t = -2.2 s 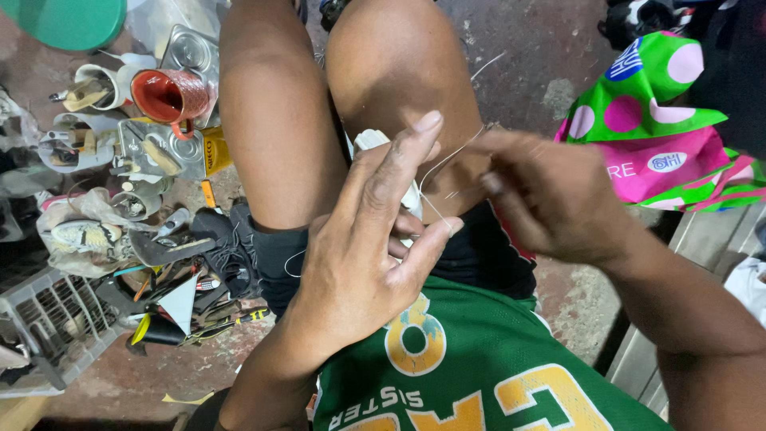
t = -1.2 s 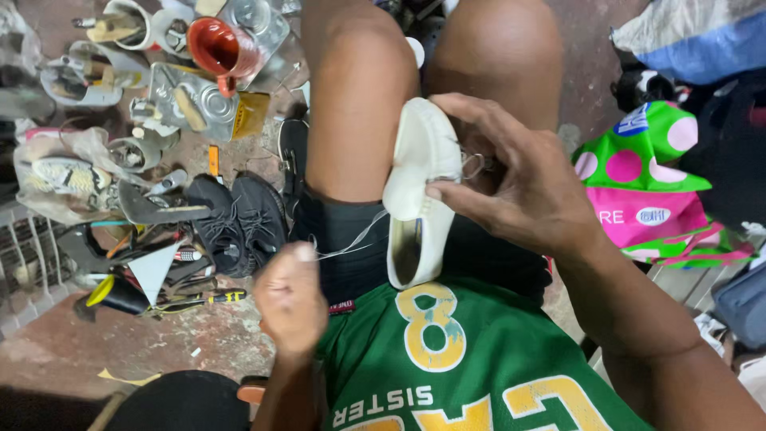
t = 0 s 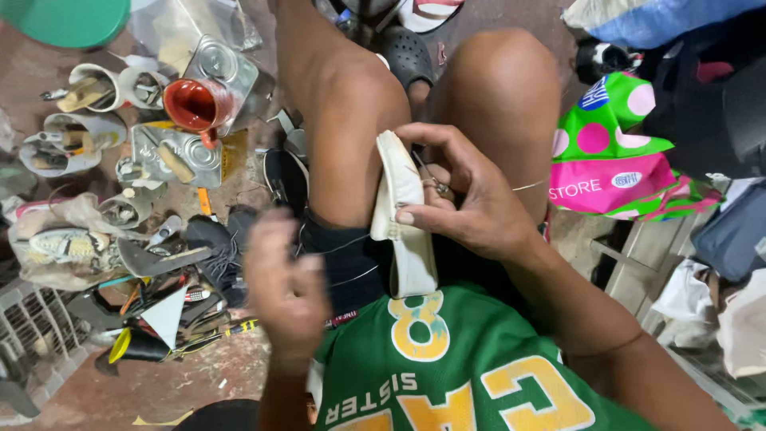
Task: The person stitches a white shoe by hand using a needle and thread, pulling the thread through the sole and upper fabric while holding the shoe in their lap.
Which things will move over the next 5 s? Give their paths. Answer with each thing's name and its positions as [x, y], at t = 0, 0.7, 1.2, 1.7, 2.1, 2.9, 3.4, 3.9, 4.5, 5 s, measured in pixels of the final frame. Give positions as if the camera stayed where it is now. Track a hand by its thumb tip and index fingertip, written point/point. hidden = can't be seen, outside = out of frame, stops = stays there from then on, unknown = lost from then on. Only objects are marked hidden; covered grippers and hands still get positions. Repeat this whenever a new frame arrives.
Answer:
white loafer shoe: [403, 210] [404, 215] [400, 216] [389, 230] [397, 237] [374, 214] [374, 240] [382, 239] [420, 220] [412, 233]
stitching awl: [438, 186] [443, 187] [456, 186] [492, 141] [457, 166] [501, 152] [439, 205] [437, 201] [470, 189] [480, 194]
white thread: [353, 275] [404, 191] [404, 193] [320, 271] [320, 277] [428, 122] [472, 130] [472, 130] [472, 130] [473, 122]
left hand: [308, 263]/[292, 248] [377, 245]/[381, 241] [359, 270]/[355, 271] [387, 258]/[400, 247] [390, 270]/[397, 286] [388, 252]/[377, 210] [368, 288]/[379, 236] [387, 289]/[393, 244] [423, 270]/[430, 234] [377, 280]/[381, 275]
right hand: [399, 224]/[395, 141] [419, 240]/[429, 138] [438, 204]/[450, 193] [489, 160]/[488, 191] [423, 172]/[437, 187] [517, 124]/[482, 136] [467, 223]/[440, 190] [466, 220]/[432, 185] [499, 202]/[474, 180] [505, 205]/[488, 182]

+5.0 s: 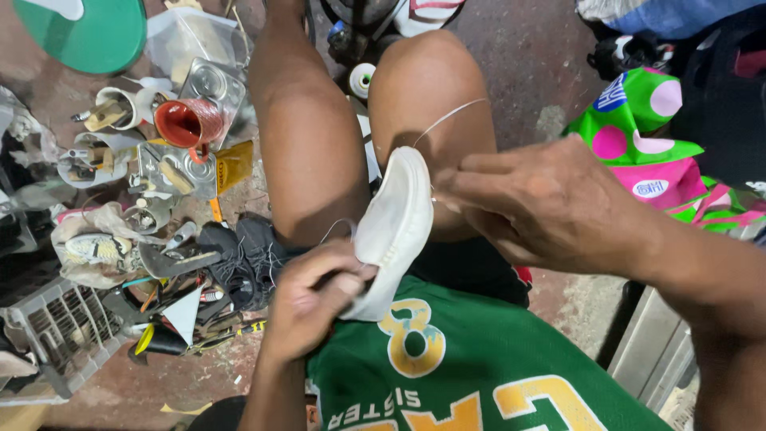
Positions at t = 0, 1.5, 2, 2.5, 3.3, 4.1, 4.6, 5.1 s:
white loafer shoe: [393, 233] [413, 218] [414, 226] [409, 227] [405, 226] [398, 192] [416, 175] [410, 175]
stitching awl: [443, 195] [477, 192] [469, 196] [471, 202] hidden [480, 214] [504, 227] [484, 212]
white thread: [445, 116] [439, 103] [438, 112] [439, 113] [471, 183] [461, 101] [450, 223] [472, 150]
left hand: [355, 282]/[362, 276] [410, 236]/[415, 244] [421, 248]/[421, 259] [408, 251]/[408, 258] [370, 273]/[369, 250] [415, 247]/[409, 224] [466, 243]/[474, 153] [478, 250]/[460, 155]
right hand: [471, 205]/[449, 183] [506, 212]/[475, 187] [508, 217]/[467, 200] [482, 217]/[487, 202] [508, 187]/[565, 172] [434, 242]/[431, 202] [472, 239]/[470, 219] [692, 38]/[688, 47]

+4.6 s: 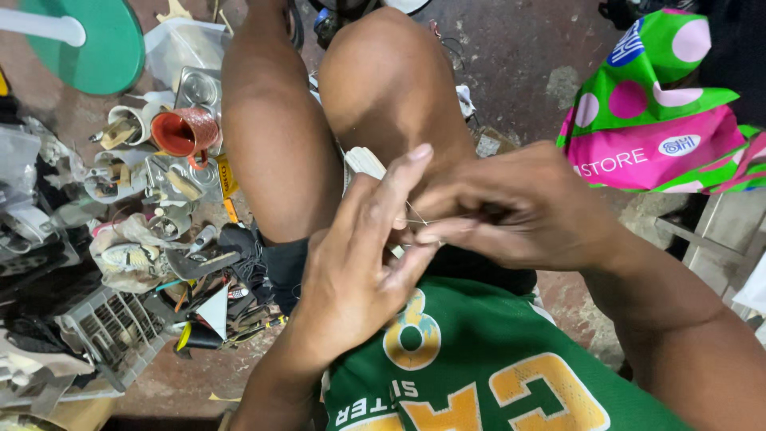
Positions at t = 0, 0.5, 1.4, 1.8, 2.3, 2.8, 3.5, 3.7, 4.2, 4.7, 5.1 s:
white loafer shoe: [369, 174] [365, 173] [374, 228] [350, 242] [362, 230] [377, 217] [362, 220] [364, 221] [368, 223] [379, 227] [362, 222]
stitching awl: [473, 215] [452, 202] [420, 181] [402, 205] [412, 187] [421, 186] [401, 189] [404, 188] [461, 132] [409, 119] [388, 168]
white thread: [416, 217] [454, 136] [354, 243] [314, 235] [332, 279] [301, 284] [432, 140] [428, 130] [411, 180] [299, 289] [393, 111]
left hand: [437, 236]/[416, 146] [450, 241]/[405, 149] [348, 253]/[340, 241] [296, 264]/[316, 259] [279, 307]/[287, 309] [358, 246]/[358, 263] [353, 239]/[368, 241] [358, 244]/[344, 267] [372, 257]/[363, 231] [386, 260]/[397, 254] [422, 273]/[384, 221]
right hand: [440, 231]/[437, 211] outside [392, 217]/[358, 151] [376, 258]/[334, 170] [375, 233]/[348, 151] [380, 233]/[354, 141] [377, 241]/[358, 153] [389, 231]/[395, 191] [441, 149]/[452, 170] [380, 150]/[404, 177] [347, 169]/[366, 183]

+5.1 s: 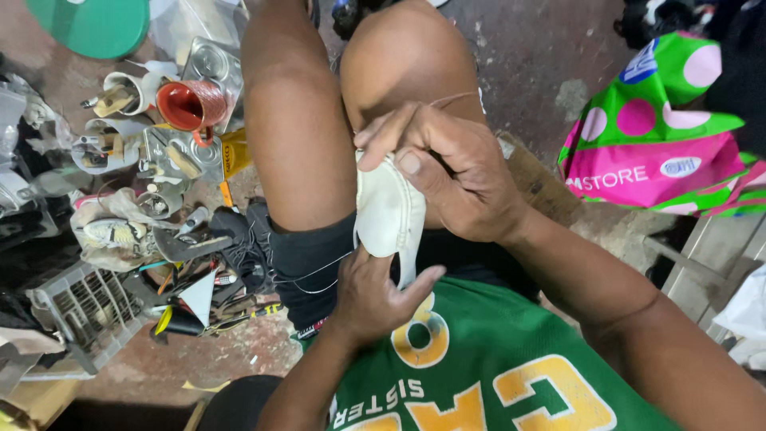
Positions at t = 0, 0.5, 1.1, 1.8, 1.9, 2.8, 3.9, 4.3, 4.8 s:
white loafer shoe: [389, 213] [372, 218] [375, 229] [402, 213] [406, 212] [405, 224] [424, 206] [433, 219] [422, 213]
stitching awl: [437, 158] [502, 106] [416, 196] [455, 189] [457, 187] [500, 188] [523, 166] [540, 186] [496, 193]
white thread: [449, 99] [439, 147] [465, 153] [465, 153] [465, 153] [322, 259] [323, 240] [336, 264] [322, 259]
left hand: [436, 272]/[404, 215] [374, 258]/[381, 206] [365, 270]/[382, 212] [415, 262]/[420, 233] [418, 262]/[426, 233] [213, 263]/[227, 267] [296, 244]/[262, 208] [304, 273]/[309, 271] [424, 240]/[428, 255]
right hand: [397, 154]/[408, 171] [491, 123]/[472, 111] [437, 213]/[406, 178] [497, 211]/[470, 182] [500, 210]/[473, 181] [496, 198]/[476, 186] [521, 184]/[500, 178] [531, 193]/[505, 185] [534, 208]/[494, 189]

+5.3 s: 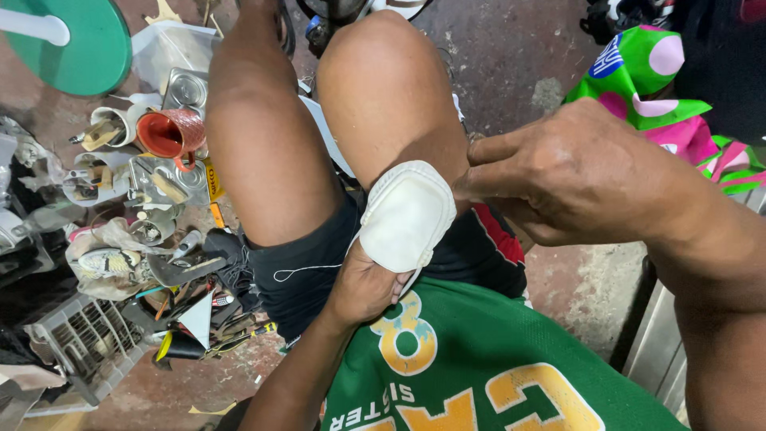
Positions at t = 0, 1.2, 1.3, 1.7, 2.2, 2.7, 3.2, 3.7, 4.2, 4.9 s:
white loafer shoe: [405, 221] [389, 229] [394, 228] [385, 231] [386, 175] [385, 206] [397, 200] [400, 208] [403, 214] [391, 230]
stitching awl: [464, 192] [482, 173] [485, 168] [482, 182] [469, 232] [489, 201] [469, 230] [472, 231] [474, 231] [457, 199]
white thread: [305, 269] [459, 187] [465, 183] [456, 177] [473, 187] [444, 216] [441, 234] [441, 243] [466, 210] [389, 223]
left hand: [407, 245]/[414, 262] [395, 254]/[400, 264] [388, 260]/[401, 258] [347, 276]/[337, 252] [453, 205]/[452, 191] [421, 243]/[419, 185] [468, 262]/[476, 141] [469, 262]/[438, 136] [414, 251]/[406, 195] [319, 259]/[316, 260]
right hand: [507, 200]/[460, 186] [455, 206]/[515, 182] [459, 201]/[515, 173] [485, 200]/[539, 173] [465, 263]/[475, 215] [464, 212]/[466, 220] [459, 246]/[459, 237] [627, 83]/[620, 70] [492, 214]/[466, 177] [419, 224]/[404, 157]

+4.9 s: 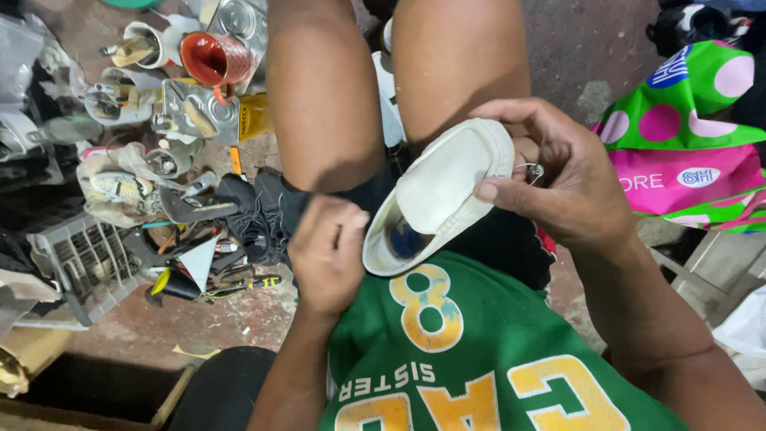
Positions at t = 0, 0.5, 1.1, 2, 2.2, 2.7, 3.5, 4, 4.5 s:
white loafer shoe: [440, 194] [498, 195] [438, 203] [442, 169] [426, 179] [413, 189] [423, 193] [411, 200] [422, 199]
stitching awl: [530, 171] [602, 132] [517, 182] [509, 162] [503, 173] [531, 170] [595, 136] [562, 141] [537, 120]
white thread: [465, 177] [417, 177] [382, 223] [324, 252] [465, 163] [451, 177] [503, 176] [508, 107] hidden
left hand: [358, 210]/[355, 210] [395, 209]/[407, 146] [365, 226]/[333, 262] [419, 206]/[416, 202] [405, 198]/[420, 193] [399, 198]/[419, 180] [415, 227]/[416, 202] [412, 220]/[424, 221] [375, 212]/[420, 170]
right hand: [482, 190]/[481, 117] [579, 151]/[558, 106] [464, 216]/[472, 124] [455, 199]/[465, 95] [453, 213]/[474, 91] [463, 211]/[514, 83] [572, 156]/[557, 172] [565, 140]/[545, 162] [533, 134]/[522, 155]

